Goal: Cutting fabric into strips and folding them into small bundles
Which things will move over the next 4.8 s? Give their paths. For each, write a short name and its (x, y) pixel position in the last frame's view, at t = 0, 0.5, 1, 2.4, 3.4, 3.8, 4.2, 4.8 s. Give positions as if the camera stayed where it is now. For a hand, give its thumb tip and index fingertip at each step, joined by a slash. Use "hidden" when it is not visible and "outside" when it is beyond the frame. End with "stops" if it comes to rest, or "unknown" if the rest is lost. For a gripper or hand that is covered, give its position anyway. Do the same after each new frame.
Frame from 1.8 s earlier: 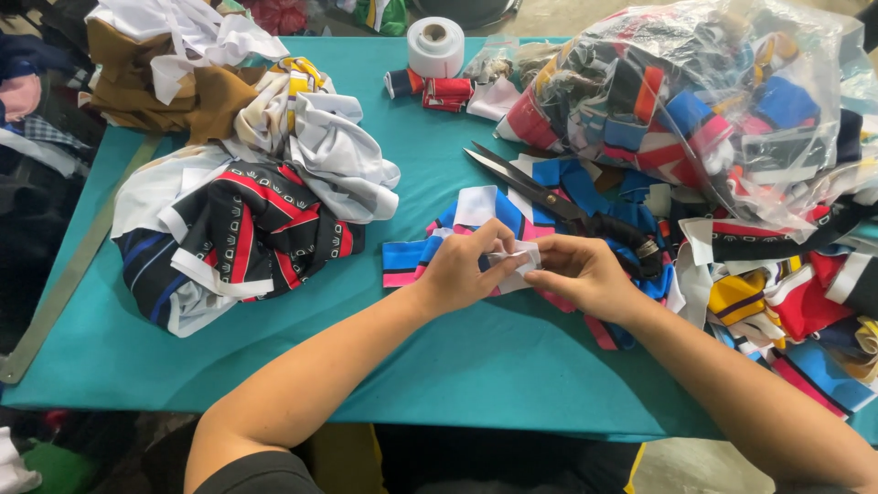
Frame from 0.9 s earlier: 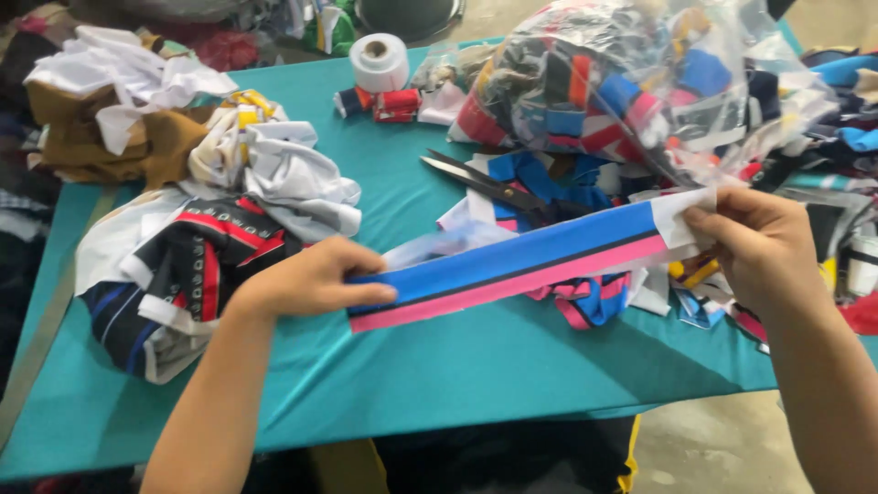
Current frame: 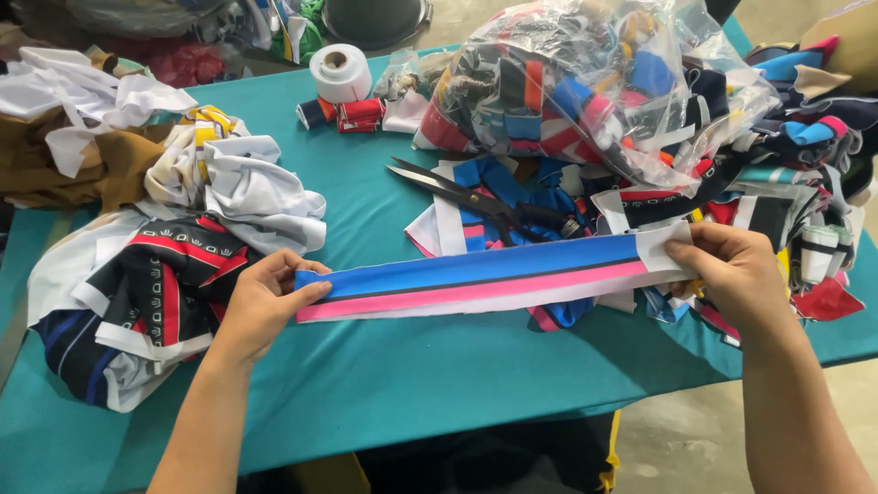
blue, black and pink striped fabric strip: (491, 279) (482, 275) (495, 264) (406, 299) (447, 298) (434, 296) stops
left hand: (328, 287)/(311, 283) (313, 304)/(315, 296) (321, 293)/(321, 287) (375, 294)/(379, 289) (376, 315)/(379, 303) (369, 306)/(372, 299) (362, 296)/(366, 278) (366, 303)/(353, 294)
right hand: (670, 249)/(660, 243) (652, 241)/(647, 239) (670, 224)/(667, 219) (425, 279)/(424, 269) (458, 261)/(431, 227) (466, 296)/(460, 281) (486, 280)/(477, 271) (486, 275)/(477, 265)

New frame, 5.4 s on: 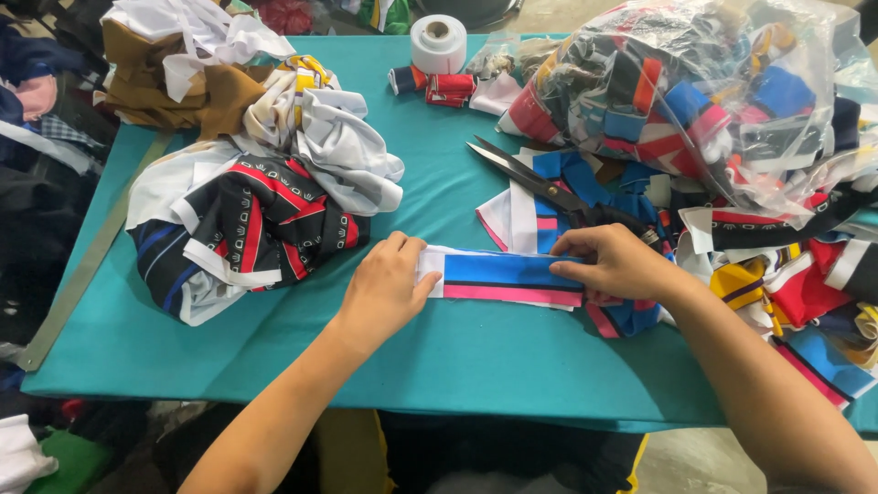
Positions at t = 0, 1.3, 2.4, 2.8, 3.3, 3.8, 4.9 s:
blue, black and pink striped fabric strip: (502, 277) (504, 279) (494, 271) (498, 274) (504, 266) (525, 268) (489, 278)
left hand: (429, 277)/(420, 253) (430, 259)/(437, 257) (412, 252)/(413, 249) (420, 264)/(433, 235) (428, 269)/(430, 259) (463, 277)/(458, 237) (462, 251)/(453, 254)
right hand: (556, 264)/(547, 256) (560, 268)/(551, 252) (564, 266)/(559, 250) (563, 268)/(555, 251) (571, 255)/(563, 250) (583, 240)/(579, 230) (510, 261)/(502, 237)

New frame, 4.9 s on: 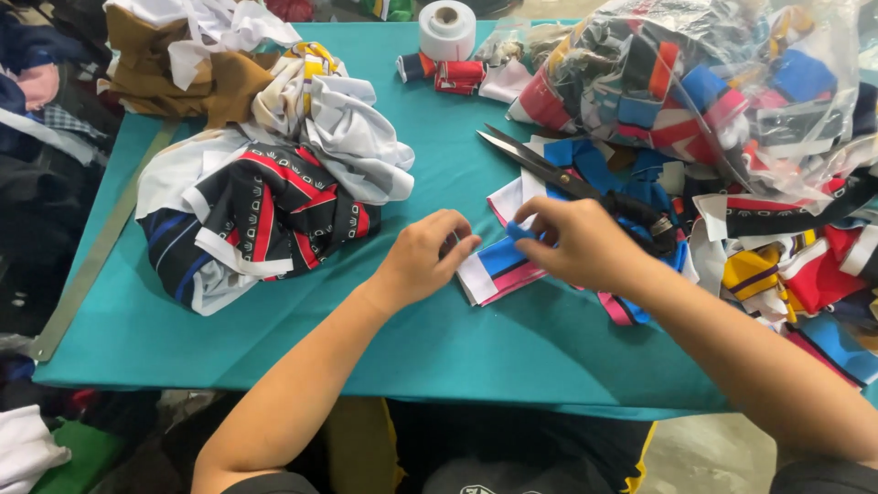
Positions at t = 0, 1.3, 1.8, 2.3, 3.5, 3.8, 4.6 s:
blue, black and pink striped fabric strip: (502, 265) (512, 265) (527, 255) (525, 236) (536, 267) (537, 277) (530, 271)
left hand: (475, 238)/(465, 241) (495, 278)/(507, 252) (494, 272)/(505, 246) (499, 235)/(496, 215) (512, 254)/(532, 255) (525, 268)/(551, 261) (521, 249)/(514, 244)
right hand: (523, 247)/(515, 223) (536, 254)/(532, 242) (547, 258)/(528, 231) (544, 253)/(537, 237) (535, 281)/(533, 256) (526, 286)/(525, 272) (518, 262)/(514, 268)

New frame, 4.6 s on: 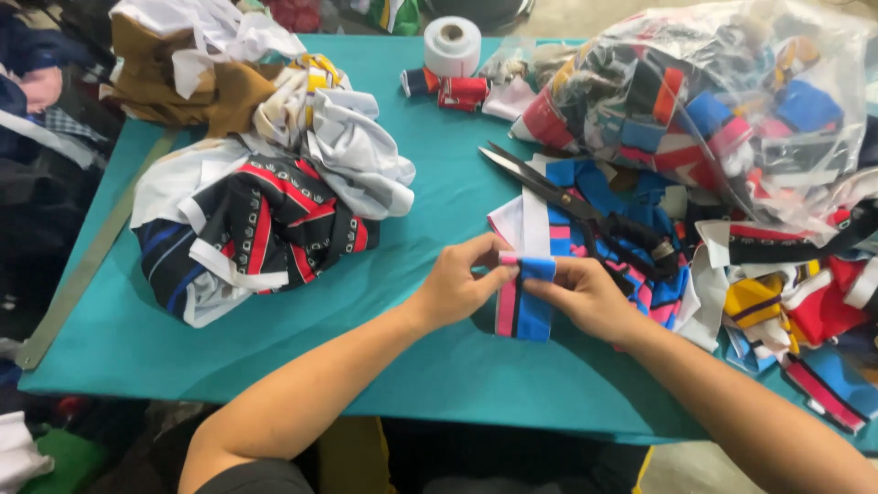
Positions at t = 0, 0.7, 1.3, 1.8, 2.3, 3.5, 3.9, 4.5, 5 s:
blue, black and pink striped fabric strip: (525, 290) (521, 294) (523, 286) (525, 284) (524, 279) (523, 273) stops
right hand: (514, 281)/(510, 287) (532, 277)/(519, 259) (539, 271)/(527, 254) (540, 263)/(530, 259) (541, 264)/(531, 263) (533, 281)/(522, 255) (526, 280)/(518, 264) (541, 270)/(527, 258) (544, 270)/(527, 260)

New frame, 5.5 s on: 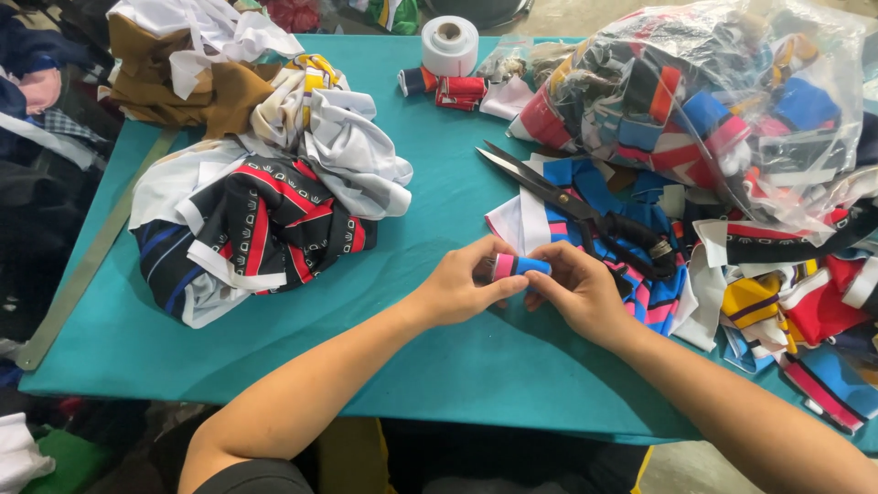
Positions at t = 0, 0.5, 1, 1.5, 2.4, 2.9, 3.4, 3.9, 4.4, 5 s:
blue, black and pink striped fabric strip: (519, 268) (523, 266) (521, 268) (527, 280) (524, 261) (518, 270) (517, 268) (641, 220) (642, 209) (634, 212)
left hand: (526, 284)/(516, 265) (522, 276)/(522, 270) (525, 276)/(517, 274) (516, 270)/(507, 294) (522, 265)/(514, 263) (522, 285)/(521, 260) (513, 280)/(516, 266) (628, 237)/(604, 229) (639, 196)/(607, 223) (628, 203)/(600, 225)
right hand: (527, 276)/(525, 259) (530, 279)/(522, 262) (527, 281)/(523, 266) (530, 285)/(527, 275) (513, 298)/(522, 271) (525, 290)/(528, 289) (524, 279)/(529, 268) (643, 230)/(645, 204) (641, 205)/(631, 200) (619, 221)/(620, 198)

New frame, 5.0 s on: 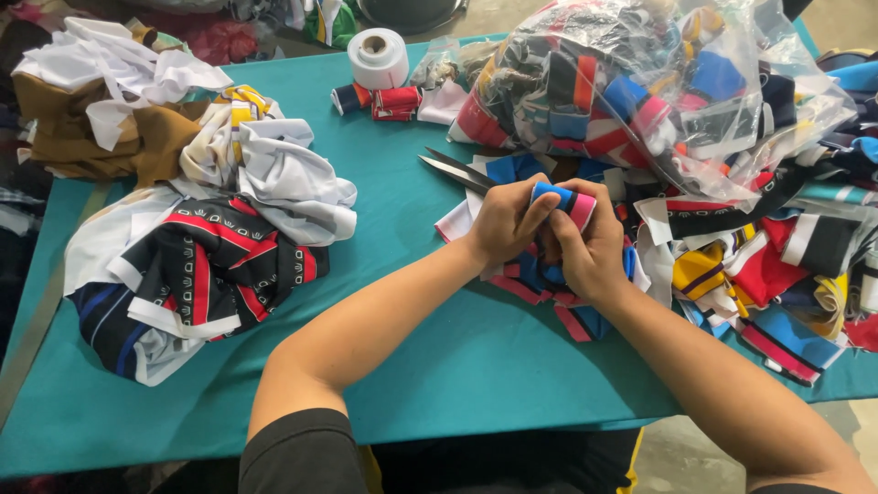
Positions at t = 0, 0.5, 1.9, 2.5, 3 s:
blue, black and pink striped fabric strip: (562, 202) (588, 200) (624, 107) (632, 113) (632, 113)
left hand: (560, 193)/(541, 217) (553, 184)/(557, 194) (577, 208)/(564, 209) (576, 210)/(559, 214) (530, 156)/(524, 160)
right hand: (556, 211)/(555, 187) (588, 207)/(596, 175) (643, 103)/(631, 115) (737, 246)/(730, 211) (557, 185)/(566, 157)

